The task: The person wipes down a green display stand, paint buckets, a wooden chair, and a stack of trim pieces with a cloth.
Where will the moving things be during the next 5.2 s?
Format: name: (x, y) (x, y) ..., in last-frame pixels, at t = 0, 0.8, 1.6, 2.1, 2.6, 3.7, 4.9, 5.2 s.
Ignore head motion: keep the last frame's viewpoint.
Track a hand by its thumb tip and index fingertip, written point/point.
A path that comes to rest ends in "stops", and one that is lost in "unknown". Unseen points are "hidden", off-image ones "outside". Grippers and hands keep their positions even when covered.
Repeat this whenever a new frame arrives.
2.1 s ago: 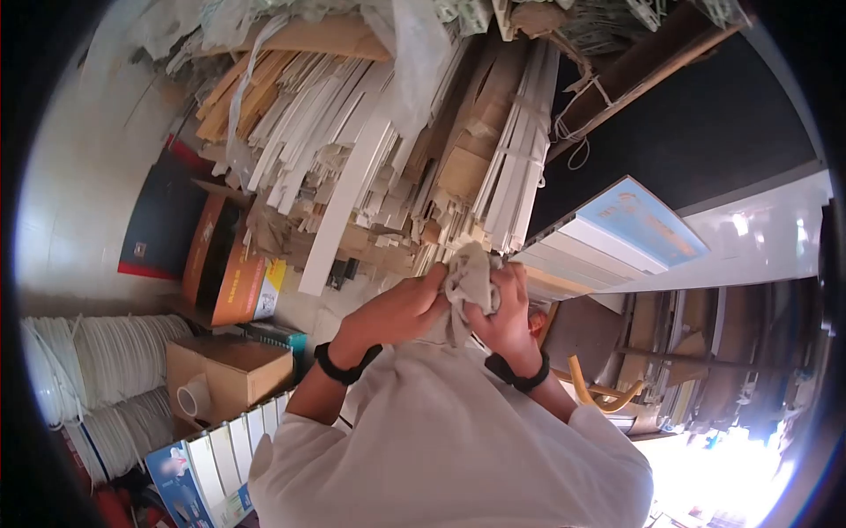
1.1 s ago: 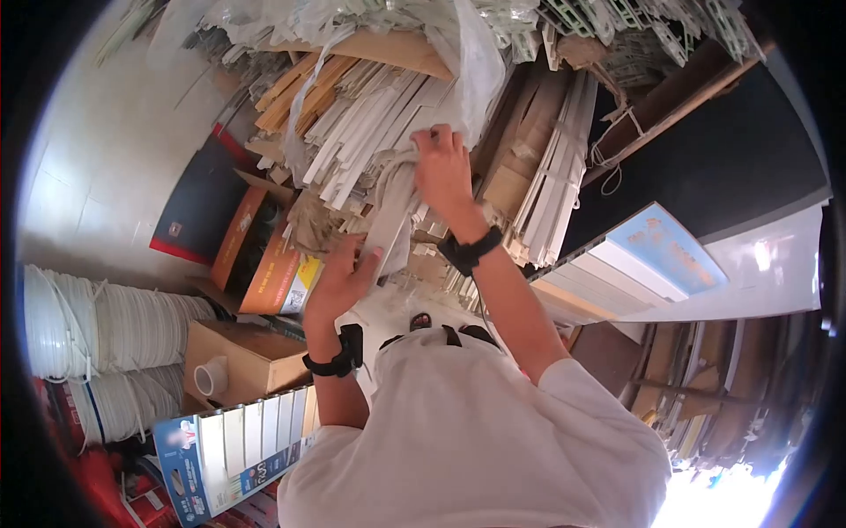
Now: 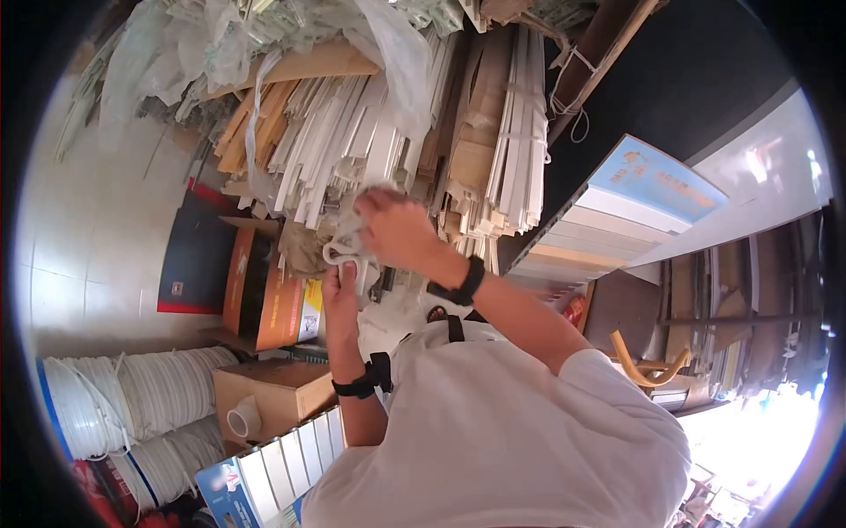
light gray cloth: (357, 222) (349, 323) (552, 190) (513, 167) (513, 158) (509, 186) (513, 200) (516, 221)
left hand: (349, 261)/(354, 258) (293, 289)/(295, 287) (486, 226)/(503, 200) (526, 225)/(527, 191) (520, 195)/(517, 179) (511, 232)/(509, 219) (510, 245)/(499, 220) (509, 252)/(501, 228)
right hand: (373, 215)/(365, 194) (419, 333)/(392, 330) (567, 206)/(575, 177) (543, 176)/(532, 151) (523, 149)/(519, 132) (527, 197)/(522, 176) (539, 235)/(530, 207) (537, 260)/(540, 232)

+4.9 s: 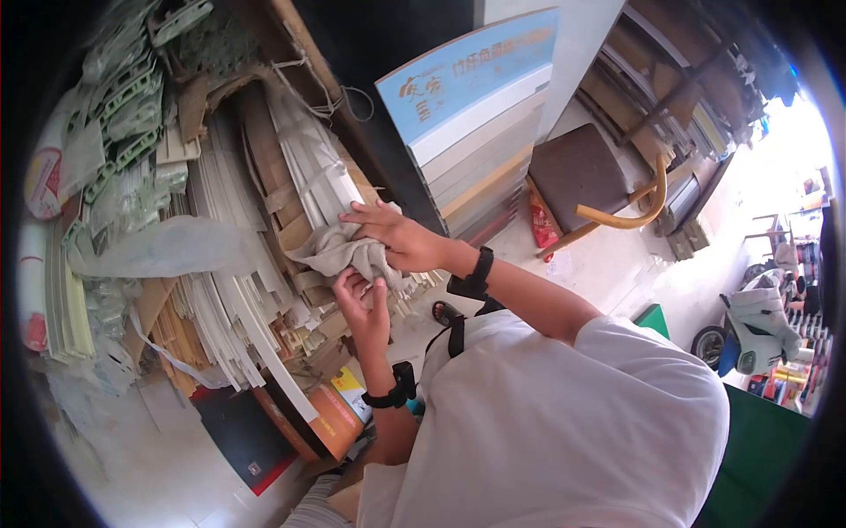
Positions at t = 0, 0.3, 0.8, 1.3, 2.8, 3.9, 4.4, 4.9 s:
light gray cloth: (344, 248) (360, 265) (515, 235) (615, 228) (632, 216) (626, 220) (632, 225) (659, 206)
left hand: (378, 282)/(354, 270) (385, 285)/(360, 276) (510, 247)/(508, 233) (621, 208)/(615, 200) (612, 210)/(607, 209) (608, 209)/(597, 210) (619, 215)/(619, 228) (674, 205)/(663, 210)
right hand: (391, 251)/(359, 242) (408, 274)/(383, 257) (522, 272)/(515, 252) (619, 241)/(604, 248) (649, 207)/(661, 211) (641, 219)/(633, 206) (642, 227)/(629, 210) (665, 195)/(651, 190)

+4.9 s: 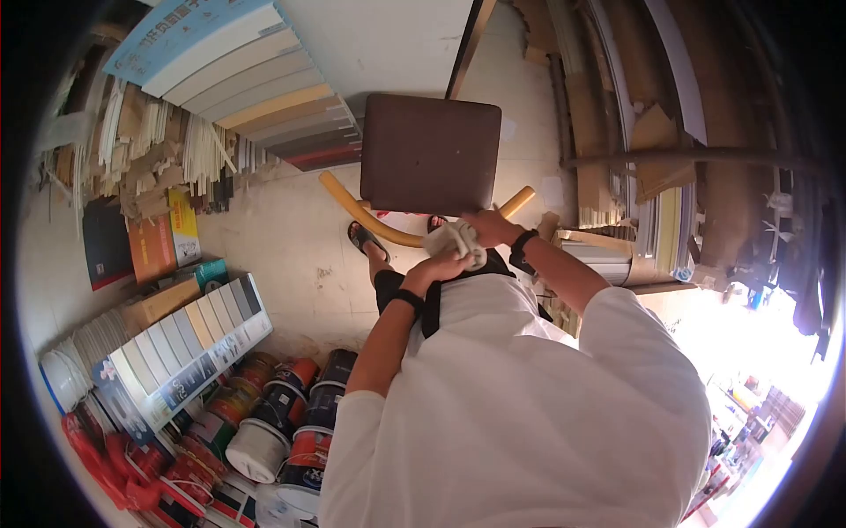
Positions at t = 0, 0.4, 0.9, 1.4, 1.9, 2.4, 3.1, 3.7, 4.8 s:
light gray cloth: (455, 242) (508, 213) (424, 239) (424, 234) (504, 206) (447, 250) (489, 229) (461, 242) (361, 232)
left hand: (470, 257)/(465, 252) (497, 235)/(494, 234) (417, 249)/(415, 240) (436, 249)/(426, 224) (501, 230)/(500, 206) (434, 247)/(436, 238) (463, 244)/(462, 235) (427, 262)/(429, 249) (328, 222)/(338, 225)
right hand: (479, 237)/(464, 217) (527, 208)/(521, 188) (441, 252)/(431, 226) (435, 245)/(424, 232) (517, 214)/(514, 198) (458, 253)/(447, 232) (508, 226)/(499, 201) (492, 243)/(480, 218) (391, 246)/(401, 230)

